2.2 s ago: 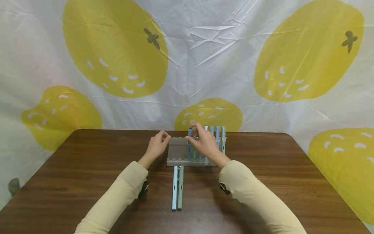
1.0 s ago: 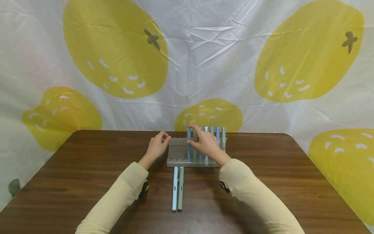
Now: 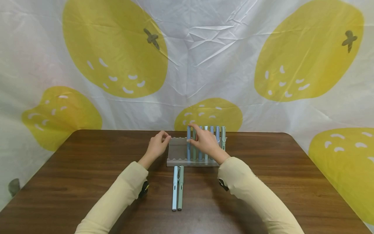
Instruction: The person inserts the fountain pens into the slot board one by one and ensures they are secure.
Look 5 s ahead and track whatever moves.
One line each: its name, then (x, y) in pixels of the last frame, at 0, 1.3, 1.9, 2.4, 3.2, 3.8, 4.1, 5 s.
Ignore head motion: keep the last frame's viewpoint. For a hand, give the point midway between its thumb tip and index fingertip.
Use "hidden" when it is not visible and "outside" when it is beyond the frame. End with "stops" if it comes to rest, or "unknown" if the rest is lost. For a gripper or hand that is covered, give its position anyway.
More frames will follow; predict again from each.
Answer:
green fountain pen: (181, 188) (181, 188) (181, 188) (181, 188) (185, 190) (183, 193) (186, 192) (194, 181)
right hand: (189, 132) (190, 155) (185, 168) (182, 169) (184, 169) (183, 173) (184, 172) (189, 158)

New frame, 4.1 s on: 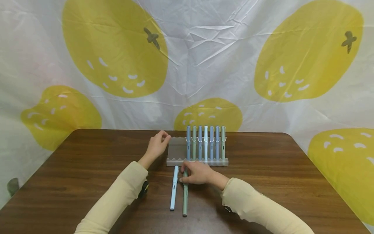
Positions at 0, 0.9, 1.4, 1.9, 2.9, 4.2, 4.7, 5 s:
green fountain pen: (185, 192) (194, 180) (191, 165) (189, 155) (186, 142) (183, 144) stops
right hand: (184, 172) (188, 158) (188, 145) (187, 137) (188, 126) (185, 133) stops

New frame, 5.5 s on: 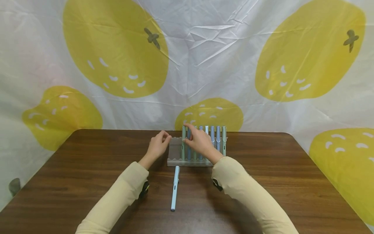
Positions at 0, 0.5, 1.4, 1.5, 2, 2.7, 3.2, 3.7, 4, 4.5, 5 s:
pale blue fountain pen: (175, 188) (175, 188) (175, 188) (175, 188) (175, 188) (175, 188) (171, 187) (172, 184) (173, 180) (179, 168) (181, 164)
right hand: (185, 131) (185, 131) (185, 146) (184, 149) (182, 162) (181, 166) (186, 171) (190, 172) (190, 166) (190, 153) (186, 142)

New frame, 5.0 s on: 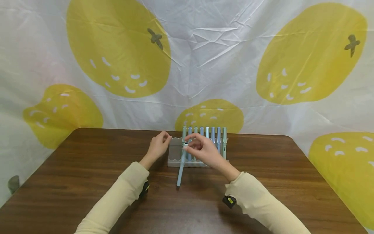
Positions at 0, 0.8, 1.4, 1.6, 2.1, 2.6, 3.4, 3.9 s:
pale blue fountain pen: (182, 164) (180, 151) (180, 142) stops
right hand: (187, 142) (182, 131) (183, 125) (183, 126) (181, 131) stops

